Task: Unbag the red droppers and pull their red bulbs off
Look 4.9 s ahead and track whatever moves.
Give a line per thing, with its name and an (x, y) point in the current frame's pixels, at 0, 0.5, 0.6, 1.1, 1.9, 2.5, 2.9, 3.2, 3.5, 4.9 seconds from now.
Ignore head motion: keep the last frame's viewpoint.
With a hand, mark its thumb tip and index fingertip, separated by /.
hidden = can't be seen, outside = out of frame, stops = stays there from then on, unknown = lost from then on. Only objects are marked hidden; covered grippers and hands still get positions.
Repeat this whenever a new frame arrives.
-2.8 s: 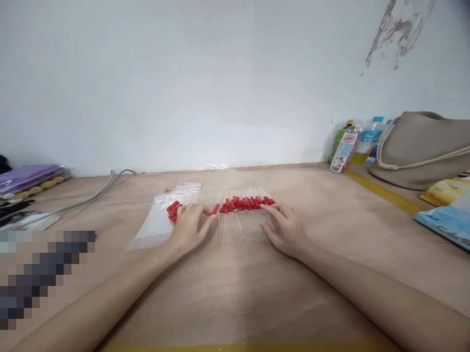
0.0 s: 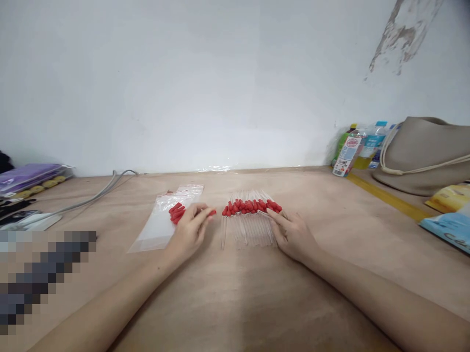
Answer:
red rubber dropper bulb: (211, 213) (175, 202) (178, 204) hidden hidden hidden hidden hidden hidden hidden
red rubber dropper bulb: (225, 210) (225, 210) (225, 210) (225, 210) (225, 202) (228, 231) (237, 236) (241, 239) (242, 240) (232, 245)
clear glass dropper tube: hidden hidden hidden hidden (229, 193) (249, 235) (252, 236) (249, 239) (248, 241) (250, 246)
left hand: (208, 218)/(215, 210) (179, 203)/(173, 202) (181, 204)/(175, 204) (197, 203)/(195, 205) (225, 202)/(221, 208) (225, 232)/(223, 232) (231, 239)/(228, 241) (243, 243)/(246, 233) (243, 242)/(248, 236) (231, 243)/(235, 244)
right hand: (275, 222)/(267, 212) (272, 224)/(266, 221) (269, 226)/(264, 222) (261, 238)/(263, 225) (260, 240)/(259, 217) (262, 237)/(266, 206) (257, 240)/(249, 228) (256, 242)/(246, 235) (253, 245)/(245, 229) (270, 248)/(252, 242)

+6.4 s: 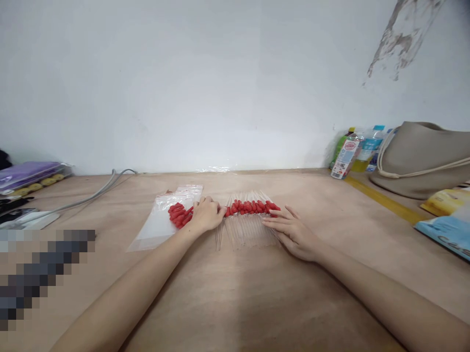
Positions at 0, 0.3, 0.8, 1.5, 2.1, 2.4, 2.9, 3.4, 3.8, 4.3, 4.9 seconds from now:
red rubber dropper bulb: (224, 210) (220, 206) (224, 230) (233, 241) (237, 245) (236, 248) (210, 223) (176, 204) hidden hidden hidden
clear glass dropper tube: hidden hidden (243, 227) (245, 241) (244, 246) (244, 248) (263, 227) (262, 226) hidden hidden hidden
left hand: (225, 207)/(220, 214) (219, 202)/(216, 209) (220, 231)/(217, 236) (238, 244)/(240, 233) (238, 247)/(242, 246) (239, 249)/(241, 248) (208, 222)/(212, 218) (185, 202)/(180, 203) (188, 199)/(182, 204) (240, 205)/(233, 206) (238, 204)/(233, 204)
right hand: (276, 230)/(262, 226) (266, 238)/(256, 224) (268, 230)/(264, 206) (252, 243)/(245, 239) (252, 250)/(239, 243) (260, 250)/(243, 243) (269, 233)/(259, 224) (267, 225)/(261, 225) (254, 236)/(254, 227) (253, 244)/(253, 227) (253, 241)/(251, 220)

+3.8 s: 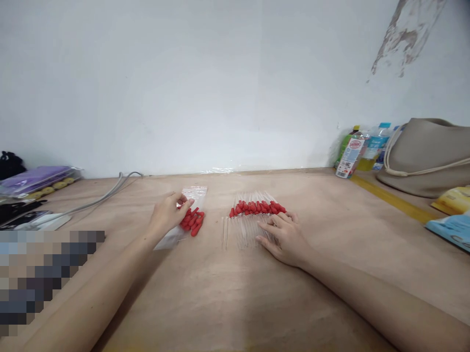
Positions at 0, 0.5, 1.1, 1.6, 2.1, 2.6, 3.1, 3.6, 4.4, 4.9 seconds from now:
red rubber dropper bulb: (232, 212) (233, 207) (234, 206) (233, 205) (226, 228) (236, 238) (242, 243) (216, 225) (182, 202) hidden
clear glass dropper tube: hidden hidden hidden hidden (246, 226) (252, 238) (249, 244) (254, 240) (261, 229) hidden
left hand: (193, 200)/(188, 205) (244, 205)/(238, 206) (242, 204)/(237, 204) (239, 201)/(240, 205) (223, 231)/(226, 226) (237, 242)/(240, 230) (242, 245)/(245, 243) (229, 243)/(233, 245) (183, 204)/(177, 200) (194, 211)/(191, 212)
right hand: (260, 236)/(259, 226) (258, 244)/(258, 227) (259, 241)/(256, 220) (259, 239)/(257, 219) (262, 237)/(261, 207) (259, 240)/(253, 235) (254, 247)/(247, 243) (269, 240)/(258, 237) (263, 230)/(259, 227) (257, 242)/(253, 229)

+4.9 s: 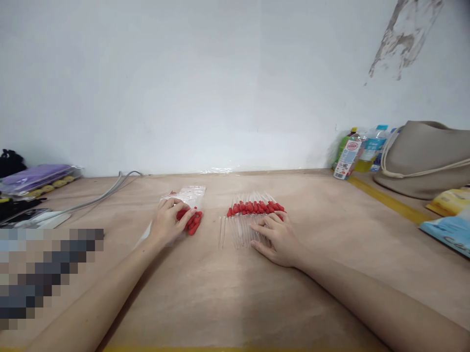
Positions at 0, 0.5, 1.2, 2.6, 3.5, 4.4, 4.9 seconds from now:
red rubber dropper bulb: (230, 212) (230, 212) (232, 206) (239, 239) (238, 244) (187, 192) (187, 205)
clear glass dropper tube: hidden hidden hidden (250, 240) (247, 245) (261, 221) (249, 226)
left hand: (192, 210)/(189, 211) (230, 215)/(228, 213) (240, 200)/(239, 200) (241, 243)/(244, 238) (239, 246)/(242, 245) (188, 195)/(190, 188) (198, 206)/(191, 205)
right hand: (254, 242)/(250, 229) (253, 243)/(251, 226) (252, 245)/(250, 229) (251, 245)/(246, 233) (256, 246)/(249, 244) (266, 226)/(258, 219) (253, 227)/(249, 227)

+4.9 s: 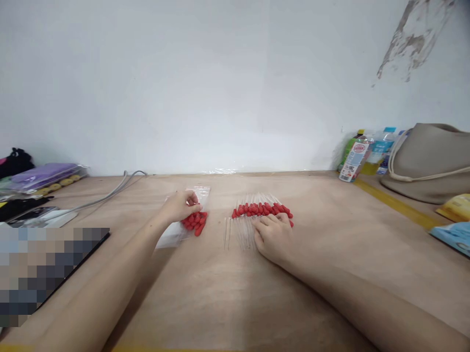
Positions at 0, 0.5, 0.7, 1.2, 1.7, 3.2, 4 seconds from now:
red rubber dropper bulb: (234, 214) (234, 214) (236, 210) (236, 208) (234, 236) (239, 245) (198, 196)
clear glass dropper tube: hidden hidden hidden hidden (252, 234) (249, 245) (262, 224)
left hand: (203, 206)/(196, 205) (217, 206)/(213, 208) (240, 213)/(233, 214) (236, 204)/(233, 212) (227, 240)/(230, 241) (240, 247)/(244, 248) (199, 200)/(204, 195)
right hand: (259, 229)/(254, 228) (245, 238)/(251, 228) (255, 231)/(256, 224) (269, 228)/(265, 227) (258, 244)/(252, 224) (260, 249)/(251, 244) (264, 228)/(256, 223)

